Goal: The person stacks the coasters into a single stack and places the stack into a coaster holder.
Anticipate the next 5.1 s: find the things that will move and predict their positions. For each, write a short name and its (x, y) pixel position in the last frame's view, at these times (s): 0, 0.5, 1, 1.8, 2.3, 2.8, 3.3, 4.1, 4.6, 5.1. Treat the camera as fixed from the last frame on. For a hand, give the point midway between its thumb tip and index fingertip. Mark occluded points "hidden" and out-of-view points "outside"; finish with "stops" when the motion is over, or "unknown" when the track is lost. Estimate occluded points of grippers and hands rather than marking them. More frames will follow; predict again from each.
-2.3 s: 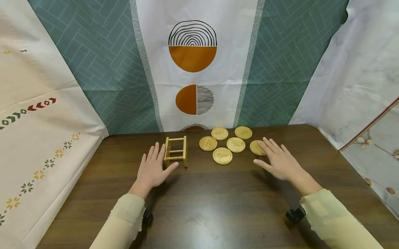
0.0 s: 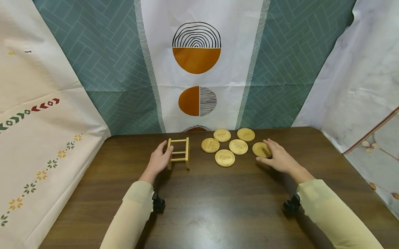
round wooden coaster: (262, 150) (262, 150) (262, 150) (261, 150) (261, 150) (258, 149) (255, 148) (249, 147) (247, 146) (244, 145)

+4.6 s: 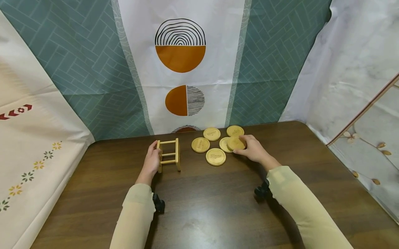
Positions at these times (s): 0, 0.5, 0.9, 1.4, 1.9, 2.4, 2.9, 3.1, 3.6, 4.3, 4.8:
round wooden coaster: (236, 144) (234, 143) (233, 143) (231, 143) (230, 143) (229, 143) (229, 143) (229, 143) (232, 146) (234, 151) (235, 153)
right hand: (235, 144) (233, 144) (231, 144) (230, 143) (228, 144) (228, 144) (227, 142) (227, 142) (229, 145) (232, 150) (233, 152)

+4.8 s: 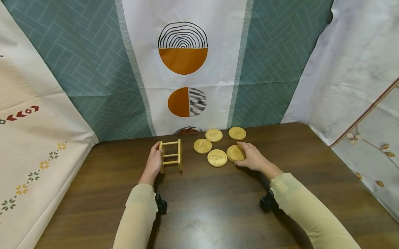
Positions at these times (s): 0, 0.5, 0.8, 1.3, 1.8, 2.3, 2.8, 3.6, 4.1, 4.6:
round wooden coaster: (217, 158) (217, 158) (217, 158) (217, 158) (217, 158) (217, 159) (217, 156) (220, 153) (223, 153) (227, 152)
right hand: (234, 153) (227, 153) (221, 154) (217, 157) (216, 158) (215, 159) (216, 156) (219, 155) (222, 154) (226, 153)

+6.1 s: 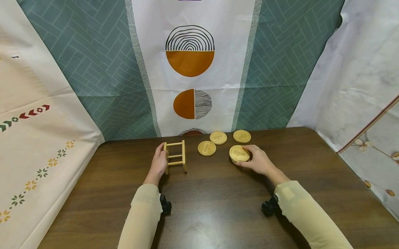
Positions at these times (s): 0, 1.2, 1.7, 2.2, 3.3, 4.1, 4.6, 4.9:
round wooden coaster: (239, 154) (240, 154) (240, 156) (240, 157) (236, 160) (233, 163) stops
right hand: (238, 155) (239, 153) (239, 156) (238, 157) (234, 161) (230, 163) stops

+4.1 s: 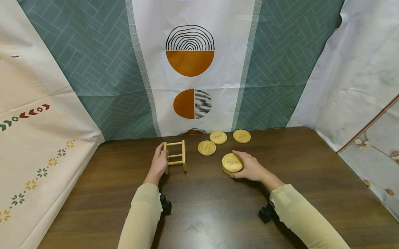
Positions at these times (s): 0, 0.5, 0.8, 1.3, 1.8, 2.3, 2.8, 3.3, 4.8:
round wooden coaster: (242, 136) (242, 136) (242, 136) (242, 136) (242, 136) (242, 136) (242, 136) (242, 138) (243, 152)
right hand: (230, 163) (228, 164) (228, 164) (230, 156) (235, 150) (238, 147) (240, 145) (240, 146) (245, 157)

